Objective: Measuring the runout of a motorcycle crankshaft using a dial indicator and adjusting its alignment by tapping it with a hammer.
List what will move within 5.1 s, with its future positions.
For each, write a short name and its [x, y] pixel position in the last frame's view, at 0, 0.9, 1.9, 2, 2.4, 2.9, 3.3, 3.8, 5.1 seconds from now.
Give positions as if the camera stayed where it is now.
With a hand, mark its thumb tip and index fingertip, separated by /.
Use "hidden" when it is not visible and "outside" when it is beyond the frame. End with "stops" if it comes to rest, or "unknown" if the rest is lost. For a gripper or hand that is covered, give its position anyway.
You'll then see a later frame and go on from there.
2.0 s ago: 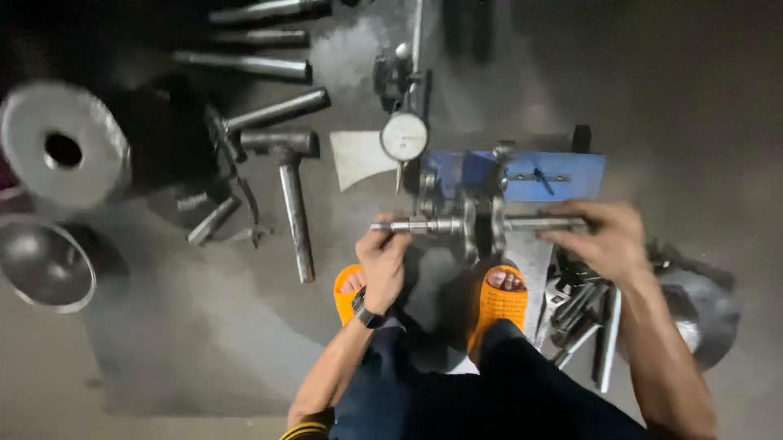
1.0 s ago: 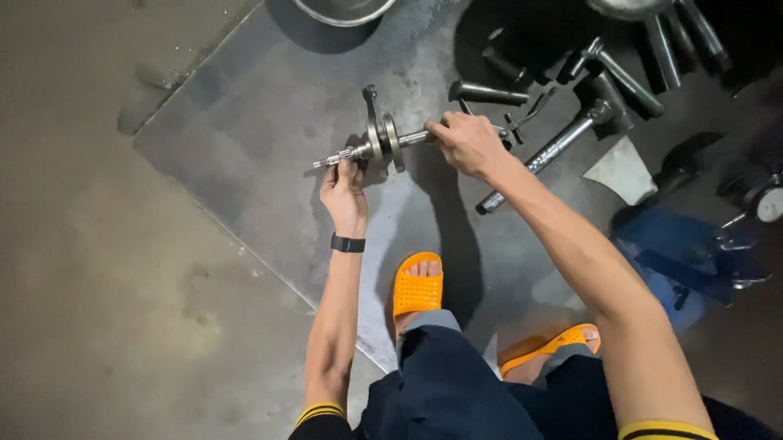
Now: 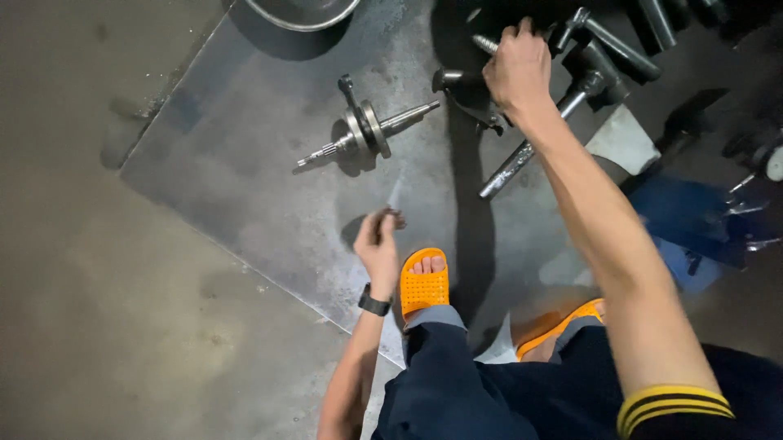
steel motorcycle crankshaft with connecting rod: [366, 131] [366, 131] [366, 131] [366, 131] [366, 131] [361, 133] [412, 130] outside [676, 241]
smaller steel hammer: [604, 38] [604, 38] [502, 126] [415, 138] [555, 107] [531, 102] stops
short ribbed metal punch: [492, 48] [334, 198] [374, 120] [368, 144] [422, 173] [435, 145] stops
left hand: [387, 217]/[392, 212] [353, 192]/[344, 172] [373, 133]/[359, 110] [373, 134]/[358, 111] [432, 183]/[420, 165] [330, 165]/[329, 155] [390, 152]/[396, 142] outside [660, 214]/[662, 201]
right hand: [505, 58]/[510, 46] [654, 35]/[648, 14] [493, 158]/[490, 146] [427, 167]/[425, 153] [536, 125]/[548, 123] [455, 125]/[464, 94] [489, 138]/[497, 125] outside [774, 269]/outside

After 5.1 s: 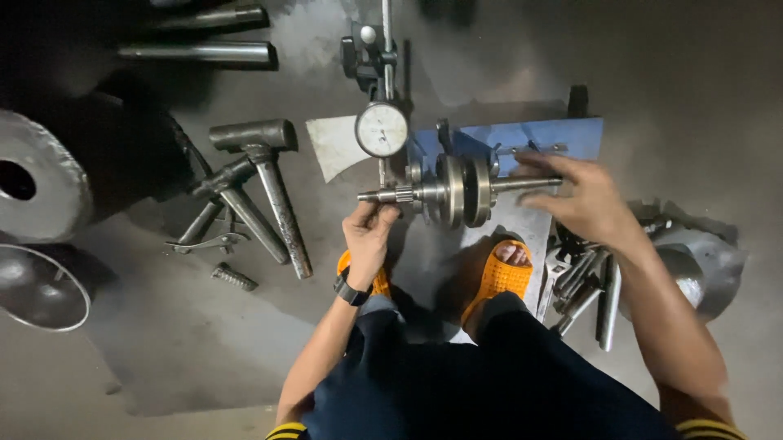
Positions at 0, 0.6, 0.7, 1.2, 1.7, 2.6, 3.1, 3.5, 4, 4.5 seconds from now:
left hand: [395, 210]/[389, 195] [413, 230]/[416, 221] [412, 233]/[418, 223] [411, 229]/[418, 221] [411, 229]/[418, 220] [410, 227]/[418, 220] [409, 226]/[417, 220] [408, 225]/[416, 220] [406, 225]/[416, 219] [358, 119]/[326, 80]
right hand: [507, 204]/[513, 166] [528, 188]/[531, 185] [533, 192]/[532, 180] [550, 176]/[536, 155] [538, 187]/[540, 175] [540, 192]/[543, 178] [550, 177]/[545, 171] [539, 198]/[541, 161] [538, 194]/[541, 174] [542, 185]/[542, 175]

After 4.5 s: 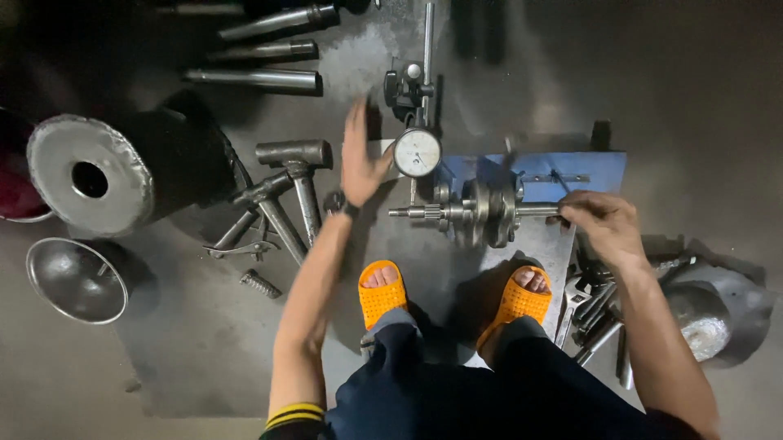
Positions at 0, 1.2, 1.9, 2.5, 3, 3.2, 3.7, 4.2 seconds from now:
left hand: [391, 141]/[366, 106] [398, 117]/[392, 54] [395, 119]/[393, 55] [393, 119]/[392, 55] [393, 119]/[392, 55] [393, 121]/[379, 69] [420, 252]/[418, 245] [420, 253]/[420, 246]
right hand: [564, 211]/[564, 202] [569, 202]/[559, 201] [566, 203]/[561, 206] [558, 214]/[558, 190] [555, 219]/[559, 205] [554, 225]/[559, 202] [563, 205]/[558, 205] [557, 213]/[558, 199]

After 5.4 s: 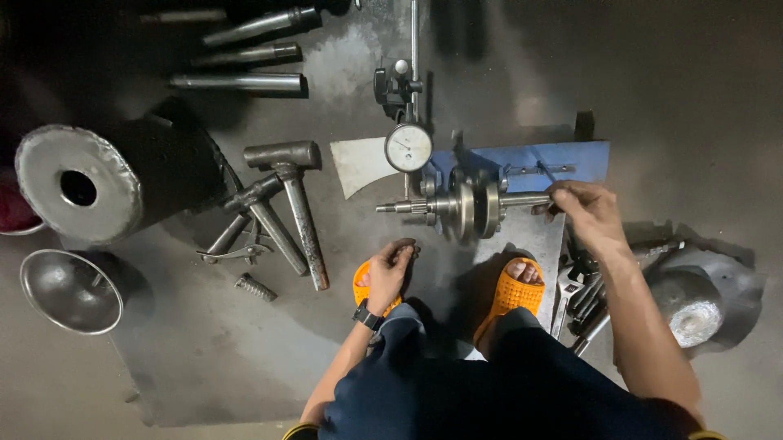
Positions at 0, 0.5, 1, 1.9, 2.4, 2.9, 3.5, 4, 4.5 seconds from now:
steel motorcycle crankshaft with connecting rod: [473, 203] [473, 202] [473, 203] [473, 203] [525, 332] [277, 311] [197, 370] [166, 328] [198, 322]
smaller steel hammer: [268, 218] [268, 218] [268, 218] [268, 218] [268, 218] [268, 218] [289, 229] [171, 369] [241, 318]
left hand: [411, 248]/[413, 239] [412, 248]/[413, 240] [411, 247]/[413, 239] [419, 215]/[416, 213] outside/[322, 400] [257, 317]/[264, 277] [193, 387]/[170, 365] [140, 346]/[144, 311] [169, 335]/[186, 314]
right hand: [551, 193]/[552, 195] [539, 209]/[547, 187] [552, 188]/[549, 201] [495, 193]/[489, 164] [554, 389]/[504, 239] [130, 415]/[163, 331] [245, 237]/[264, 205] [133, 432]/outside [197, 381]/[219, 384]

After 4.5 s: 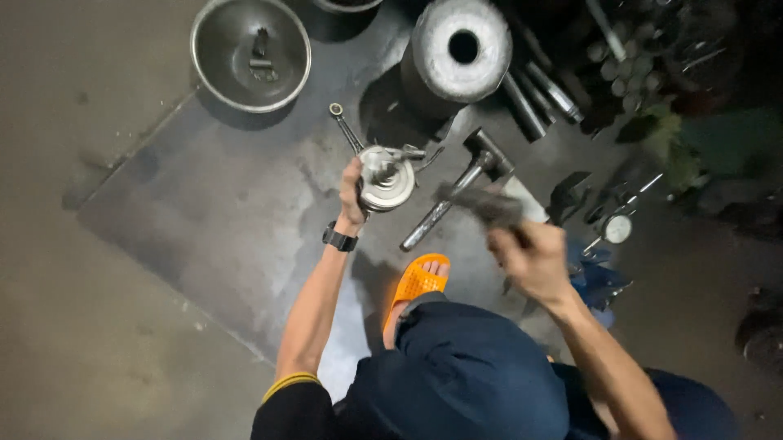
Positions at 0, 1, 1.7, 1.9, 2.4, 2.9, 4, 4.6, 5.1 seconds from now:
steel motorcycle crankshaft with connecting rod: [384, 178] [628, 276] [616, 291] [607, 284] [591, 281] [574, 280] stops
smaller steel hammer: [493, 214] [427, 171] stops
left hand: [356, 164]/[374, 163] [527, 277]/[531, 264] [584, 266]/[584, 269] [582, 263]/[580, 262] [554, 258]/[555, 255] [526, 280]/[517, 278] [526, 277]/[518, 276] [524, 276]/[513, 276] [521, 275]/[510, 276]
right hand: [492, 225]/[498, 240] [593, 285]/[614, 276] [629, 314]/[630, 308] [617, 305]/[621, 301] [609, 305]/[619, 295] [612, 304]/[606, 316] [608, 311]/[612, 307] [611, 308]/[610, 309] [627, 306]/[610, 306]

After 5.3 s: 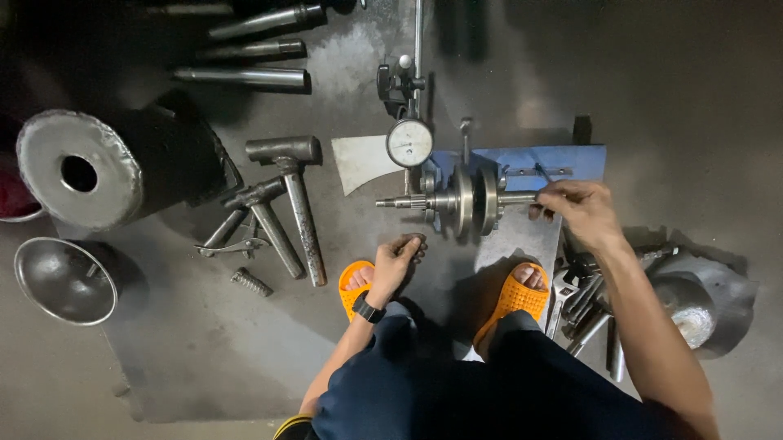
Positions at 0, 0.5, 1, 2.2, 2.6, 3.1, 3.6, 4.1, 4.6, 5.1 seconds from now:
left hand: [419, 237]/[420, 237] [421, 236]/[422, 238] [419, 237]/[421, 237] [392, 154]/[365, 124] [386, 108]/[378, 51] stops
right hand: [537, 195]/[540, 201] [540, 196]/[539, 183] [535, 214]/[543, 184] [556, 178]/[541, 195] [540, 211]/[543, 190] [550, 185]/[533, 188] [555, 187]/[539, 193] [554, 186]/[539, 193] [555, 183]/[538, 191] [543, 199]/[544, 196]

